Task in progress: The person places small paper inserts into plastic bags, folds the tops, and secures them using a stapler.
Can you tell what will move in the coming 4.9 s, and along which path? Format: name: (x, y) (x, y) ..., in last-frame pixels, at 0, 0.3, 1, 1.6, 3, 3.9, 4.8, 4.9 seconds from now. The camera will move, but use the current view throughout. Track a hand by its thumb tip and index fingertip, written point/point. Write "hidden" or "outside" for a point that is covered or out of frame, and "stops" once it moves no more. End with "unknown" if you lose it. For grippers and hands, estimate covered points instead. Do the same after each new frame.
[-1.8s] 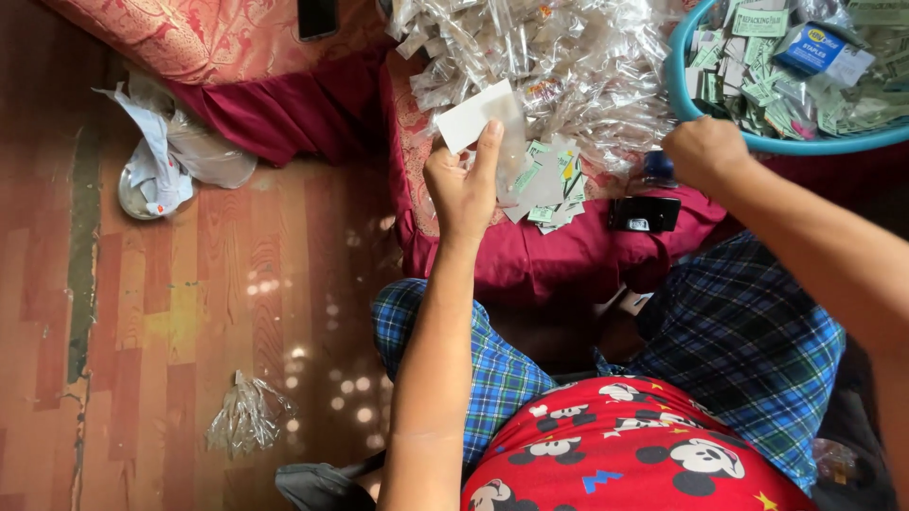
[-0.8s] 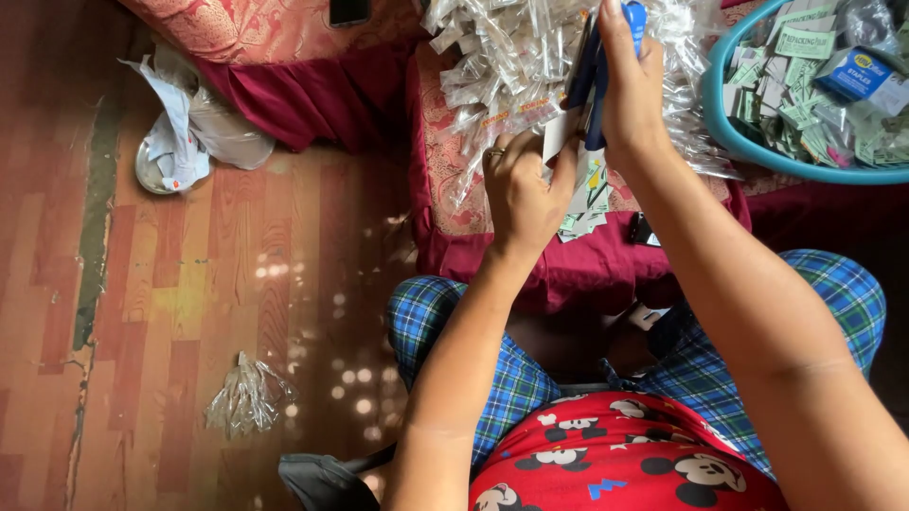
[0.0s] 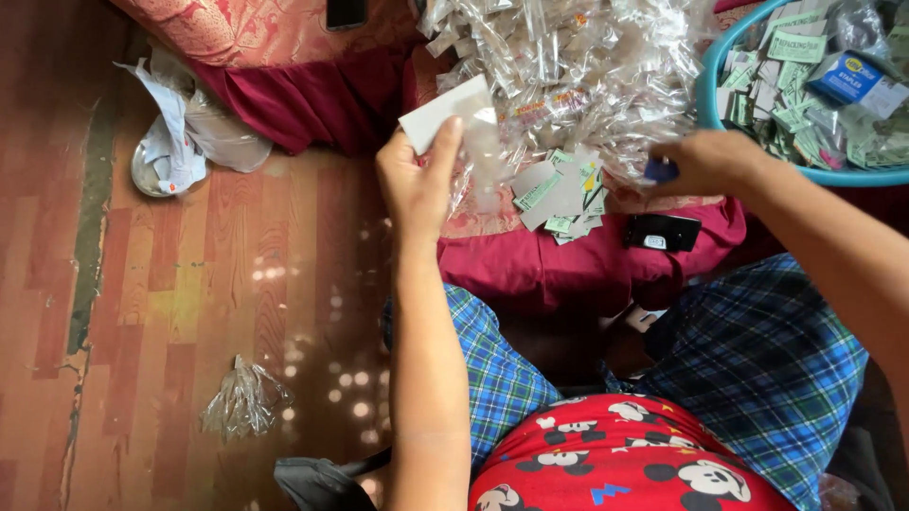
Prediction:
blue stapler: (659, 172) (693, 182) stops
white card with clear bags attached: (452, 122) (512, 172) (551, 183) stops
clear wrapper with orange print: (547, 108) (547, 108) (508, 77) (580, 65) (886, 193) outside hidden hidden
dark fabric chair armrest: hidden hidden hidden hidden (858, 480) (858, 480) outside outside
left hand: (457, 122)/(455, 114) (519, 169)/(506, 171) (478, 116)/(482, 106) (484, 104)/(476, 82) (540, 114)/(530, 111) (735, 227)/(733, 219) (877, 310)/(884, 294) (863, 306)/(873, 292)
right hand: (645, 189)/(664, 174) (630, 178)/(634, 155) (528, 103)/(533, 104) (545, 174)/(547, 167) outside outside outside outside/(858, 507)

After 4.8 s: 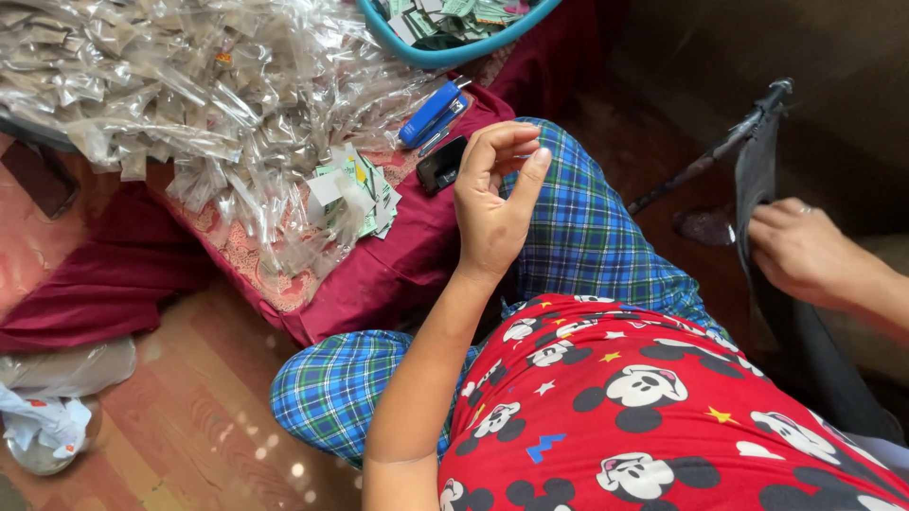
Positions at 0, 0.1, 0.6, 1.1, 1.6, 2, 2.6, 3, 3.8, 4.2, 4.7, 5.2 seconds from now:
dark fabric chair armrest: (760, 234) (744, 228) (756, 201) (764, 197) hidden hidden hidden hidden hidden hidden hidden hidden
bunch of small clear plastic bags: hidden hidden hidden hidden (299, 67) (125, 130) (164, 162) (174, 141) (165, 140) (174, 148) (160, 164) (130, 207)
left hand: (541, 153)/(535, 137) (533, 156)/(531, 140) (508, 160)/(514, 155) (424, 160)/(431, 155) (328, 107)/(323, 91) (139, 132)/(57, 91) (183, 166)/(175, 150) (204, 158)/(217, 154) (189, 160)/(213, 154) (189, 161)/(160, 177) (169, 177)/(157, 150) (114, 198)/(128, 185)
right hand: (755, 245)/(758, 246) (752, 256)/(721, 257) (710, 277)/(759, 243) (738, 244)/(762, 232) (569, 246)/(563, 220) (384, 95)/(380, 95) (222, 82)/(218, 78) (159, 83)/outside (162, 125)/(170, 127) (153, 125)/(145, 13) (135, 154)/(119, 13) (303, 158)/(280, 125)

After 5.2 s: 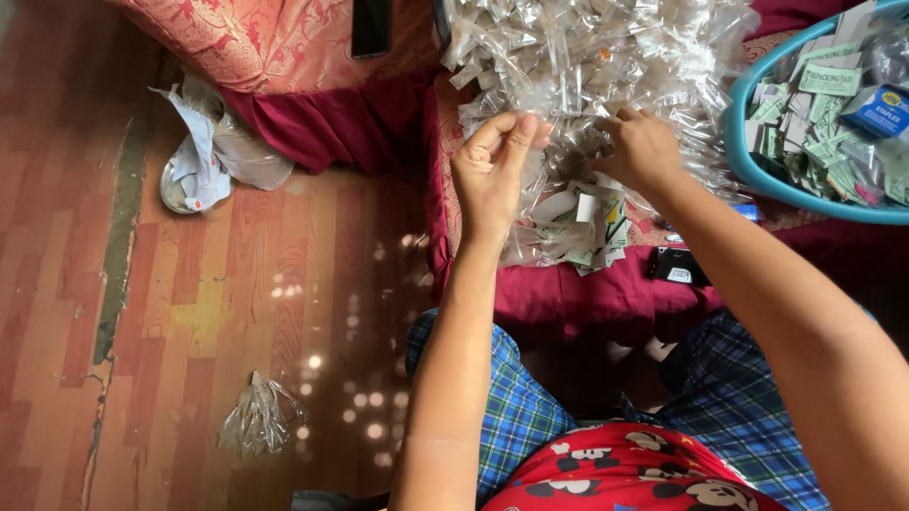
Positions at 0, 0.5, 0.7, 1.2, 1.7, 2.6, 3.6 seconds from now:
bunch of small clear plastic bags: (528, 131) (512, 120) (529, 126) (572, 135) (551, 127) (463, 122) (556, 134)
left hand: (531, 118)/(541, 114) (507, 118)/(515, 116) (534, 135)/(537, 125) (592, 158)/(598, 153) (546, 129)/(549, 126) (451, 110)/(456, 106) (548, 134)/(550, 133)
right hand: (587, 167)/(596, 130) (568, 105)/(570, 111) (597, 40)/(602, 61) (564, 109)/(584, 30) (550, 125)/(567, 76) (526, 51)/(535, 44) (583, 75)/(577, 81)

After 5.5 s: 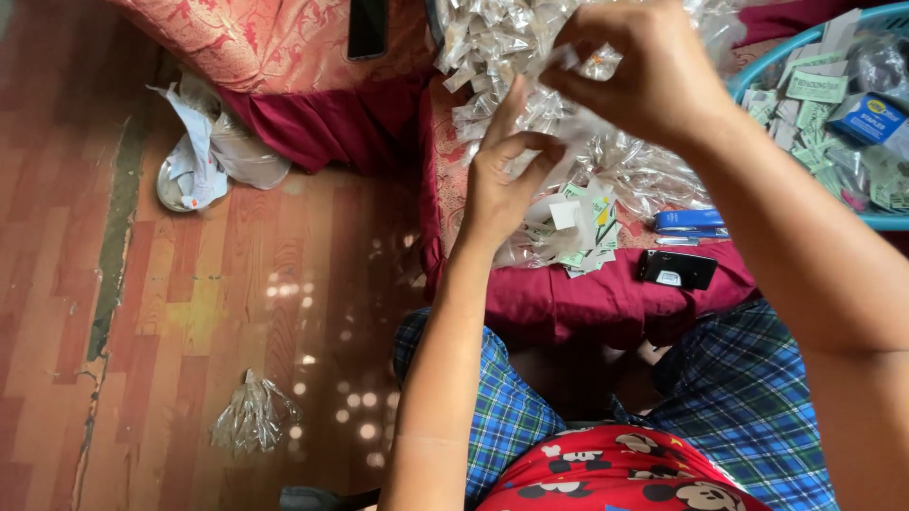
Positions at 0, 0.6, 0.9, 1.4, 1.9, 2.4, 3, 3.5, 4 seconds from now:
bunch of small clear plastic bags: (568, 149) (518, 134) (519, 145) (528, 139) (718, 144) (580, 231) (556, 227) (566, 221) (570, 229)
paper label card with green print: hidden hidden hidden hidden (559, 216) (532, 169) (546, 152) (566, 164) (570, 161)
left hand: (562, 149)/(562, 152) (502, 124)/(505, 121) (515, 131)/(518, 127) (521, 132)/(531, 134) (577, 229)/(548, 228) (512, 165)/(512, 160) (545, 172)/(538, 157) (558, 178)/(554, 186) (558, 177)/(557, 200)
right hand: (534, 89)/(549, 79) (523, 114)/(533, 66) (510, 119)/(507, 110) (536, 109)/(527, 114) (780, 68)/(757, 68) (578, 169)/(591, 140) (546, 159)/(625, 82) (560, 167)/(565, 158) (699, 193)/(689, 190)

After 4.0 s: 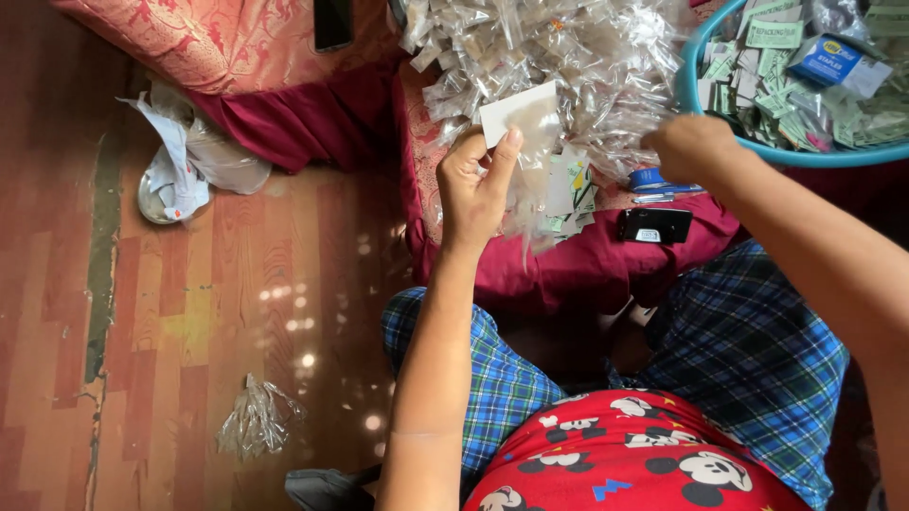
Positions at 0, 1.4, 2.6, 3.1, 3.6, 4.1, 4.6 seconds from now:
blue stapler: (662, 182) (528, 72) (629, 169) stops
bunch of small clear plastic bags: (530, 185) (535, 191) (552, 191) (541, 203) stops
paper label card with green print: (518, 114) (530, 129) (596, 191) stops
bunch of long clear plastic bags: hidden hidden (623, 117) (569, 68) (504, 89) (479, 106) (515, 108)
left hand: (514, 135)/(517, 160) (532, 143)/(524, 169) (548, 212)/(540, 174) (526, 135)/(495, 93) (529, 140)/(527, 111) (507, 116)/(508, 104) (545, 140)/(545, 123)
right hand: (664, 151)/(655, 150) outside/(572, 61) (642, 131)/(648, 129) (588, 47)/(589, 38) (541, 67)/(557, 33) (569, 128)/(569, 110) (572, 74)/(557, 68)

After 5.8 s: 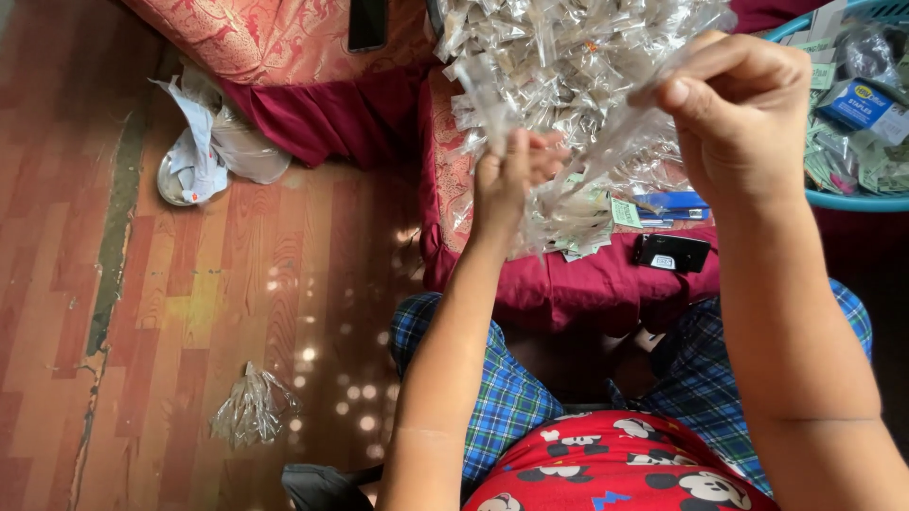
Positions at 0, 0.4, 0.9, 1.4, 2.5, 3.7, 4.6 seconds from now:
bunch of long clear plastic bags: (497, 128) (524, 130) (531, 128) (567, 133) (561, 147) (545, 139) (559, 148)
left hand: (520, 134)/(544, 148) (569, 162)/(570, 131) (578, 160)/(580, 139) (587, 160)/(575, 180) (560, 143)/(559, 158) (533, 145)/(533, 139) (561, 148)/(564, 161)
right hand: (655, 92)/(666, 86) (569, 148)/(637, 33) (572, 133)/(646, 36) (568, 124)/(584, 76) (559, 111)/(559, 115) (581, 125)/(595, 82) (566, 136)/(562, 135)

